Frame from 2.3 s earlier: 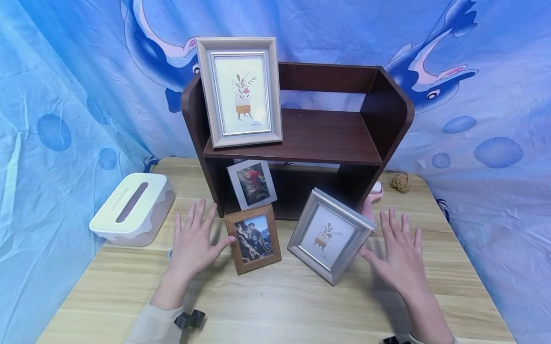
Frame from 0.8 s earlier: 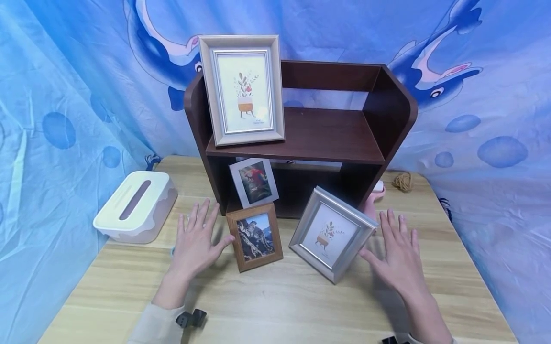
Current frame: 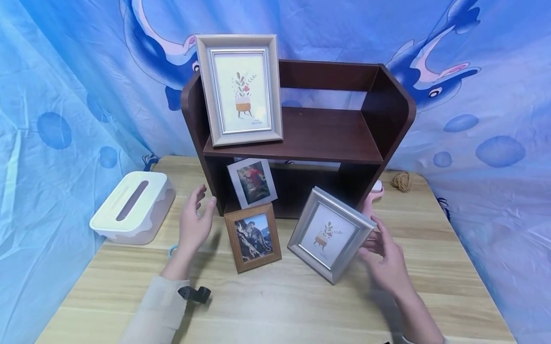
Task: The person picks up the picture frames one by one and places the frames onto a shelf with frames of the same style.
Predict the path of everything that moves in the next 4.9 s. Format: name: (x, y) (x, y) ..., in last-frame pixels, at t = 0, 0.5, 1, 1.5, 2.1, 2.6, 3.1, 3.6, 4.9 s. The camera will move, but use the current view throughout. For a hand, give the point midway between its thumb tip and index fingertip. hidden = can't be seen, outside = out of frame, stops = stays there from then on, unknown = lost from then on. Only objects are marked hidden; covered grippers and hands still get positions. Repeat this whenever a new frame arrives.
large silver picture frame with flower print: (331, 234) (331, 235) (330, 236) (341, 232) (363, 221) (377, 190) (381, 151) (391, 104) (358, 95)
left hand: (202, 192) (208, 176) (208, 181) stops
right hand: (362, 235) (343, 241) (344, 248) (363, 244) (398, 229) (417, 196) (425, 144) (419, 104) (361, 105)

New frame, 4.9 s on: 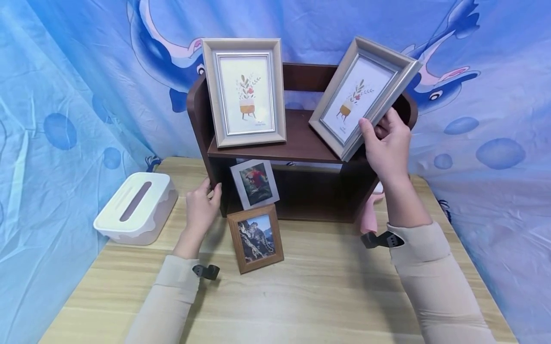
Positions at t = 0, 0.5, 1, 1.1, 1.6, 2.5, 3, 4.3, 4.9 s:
large silver picture frame with flower print: (361, 97) (362, 97) (354, 95) (353, 95) stops
left hand: (212, 182) (212, 183) (212, 184) (212, 184) (212, 184) (212, 184) (212, 184) (213, 216) (219, 224)
right hand: (364, 107) (370, 120) (375, 115) (374, 117) (369, 122) (388, 137) (396, 166) (376, 184) (366, 184)

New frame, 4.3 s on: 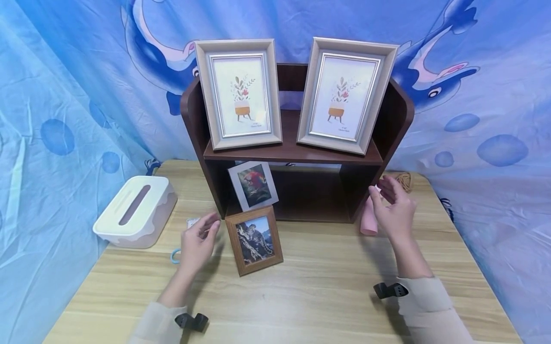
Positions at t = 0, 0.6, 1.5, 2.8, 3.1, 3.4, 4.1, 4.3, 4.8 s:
small brown wooden picture frame: (255, 240) (255, 240) (254, 239) (268, 231) (275, 229) (280, 225) (290, 216) (294, 213) (306, 203)
left hand: (211, 219) (217, 227) (229, 242) (244, 234) (250, 230) (256, 226) (269, 216) (274, 212) (287, 203)
right hand: (374, 184) (365, 184) (359, 194) stops

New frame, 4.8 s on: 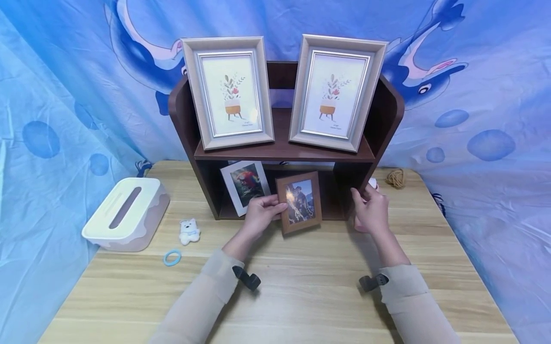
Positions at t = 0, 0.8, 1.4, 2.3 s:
small brown wooden picture frame: (300, 202) (306, 192) (311, 186) (313, 183)
left hand: (280, 202) (290, 195) (290, 182) (292, 175)

